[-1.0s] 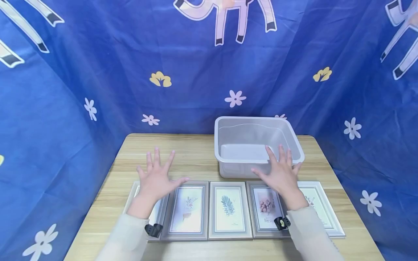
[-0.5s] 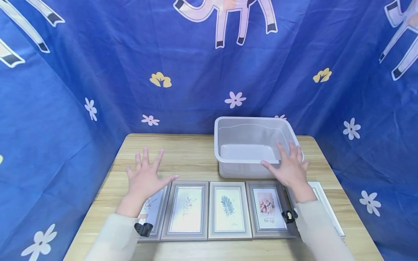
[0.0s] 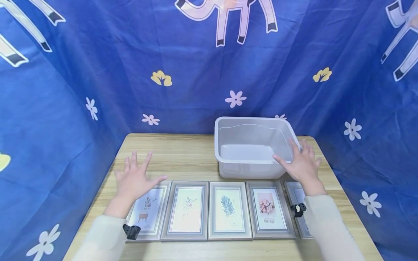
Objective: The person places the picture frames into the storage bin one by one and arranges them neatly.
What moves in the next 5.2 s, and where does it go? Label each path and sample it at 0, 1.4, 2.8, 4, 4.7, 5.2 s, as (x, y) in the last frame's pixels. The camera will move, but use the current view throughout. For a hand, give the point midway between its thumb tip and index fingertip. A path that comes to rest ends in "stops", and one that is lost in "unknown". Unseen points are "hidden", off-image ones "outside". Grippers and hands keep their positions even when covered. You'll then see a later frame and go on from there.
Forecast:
cream picture frame with potted plant print: (145, 210) (145, 210) (145, 210) (142, 207) (143, 196) (143, 188)
left hand: (146, 163) (119, 180) (122, 190) (116, 186) (115, 171) (116, 161)
right hand: (274, 147) (291, 150) (292, 153) stops

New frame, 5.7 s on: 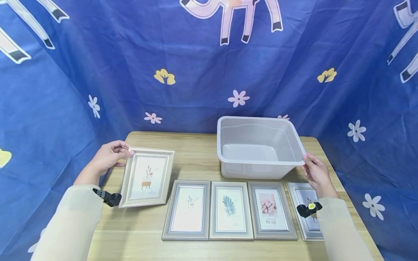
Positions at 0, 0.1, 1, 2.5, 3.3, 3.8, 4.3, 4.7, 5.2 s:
cream picture frame with potted plant print: (148, 178) (148, 174) (158, 146) (200, 101) (228, 106) (240, 111) (241, 119) (236, 125) (232, 131)
left hand: (119, 152) (119, 150) (125, 131) (167, 92) (200, 98) (215, 102) (217, 111) (214, 120) (213, 129)

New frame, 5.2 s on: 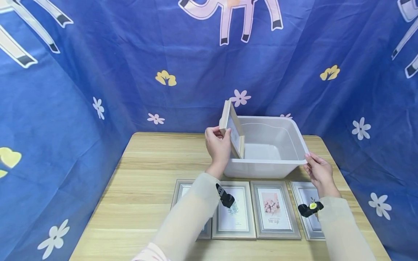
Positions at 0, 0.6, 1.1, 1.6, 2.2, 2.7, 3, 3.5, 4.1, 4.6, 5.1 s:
cream picture frame with potted plant print: (233, 130) (227, 134) (226, 135) (225, 137) stops
left hand: (214, 128) (211, 135) (213, 138) (214, 143) (214, 147) (215, 149) (215, 149) (216, 149) (213, 149) (205, 158) (186, 166)

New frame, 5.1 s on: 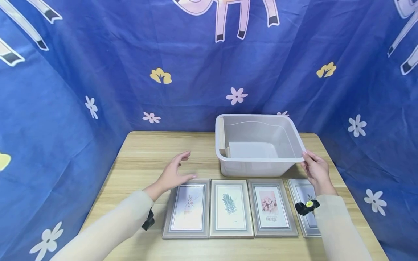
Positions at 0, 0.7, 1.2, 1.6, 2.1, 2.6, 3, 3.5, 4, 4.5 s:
gray picture frame with potted plant print: (187, 208) (187, 208) (187, 208) (187, 208) (188, 208) (186, 207) (183, 203) (183, 204) (181, 202) (178, 189)
left hand: (182, 165) (168, 178) (165, 182) (165, 185) (165, 185) (165, 181) (163, 174) (165, 172) (164, 170) (160, 159)

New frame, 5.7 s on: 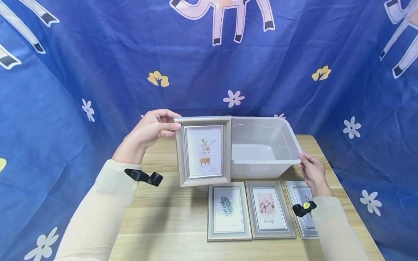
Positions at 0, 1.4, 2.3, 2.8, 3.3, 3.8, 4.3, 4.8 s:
gray picture frame with potted plant print: (204, 151) (241, 116) (242, 126) (243, 133) (241, 138) (236, 139) (235, 139) (233, 140)
left hand: (170, 123) (205, 105) (215, 122) (222, 131) (224, 141) (224, 145) (224, 147) (223, 148)

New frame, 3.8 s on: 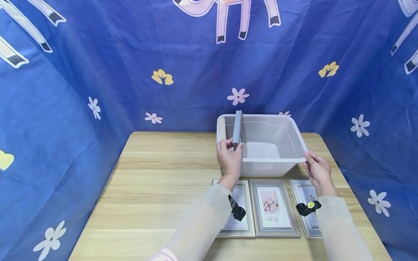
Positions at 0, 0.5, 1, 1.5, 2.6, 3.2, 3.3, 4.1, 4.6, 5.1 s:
gray picture frame with potted plant print: (240, 136) (238, 136) (236, 137) (235, 137) stops
left hand: (227, 141) (227, 144) (226, 145) (224, 146) (221, 147) (221, 149) (221, 149) (220, 149) (213, 163) (205, 177)

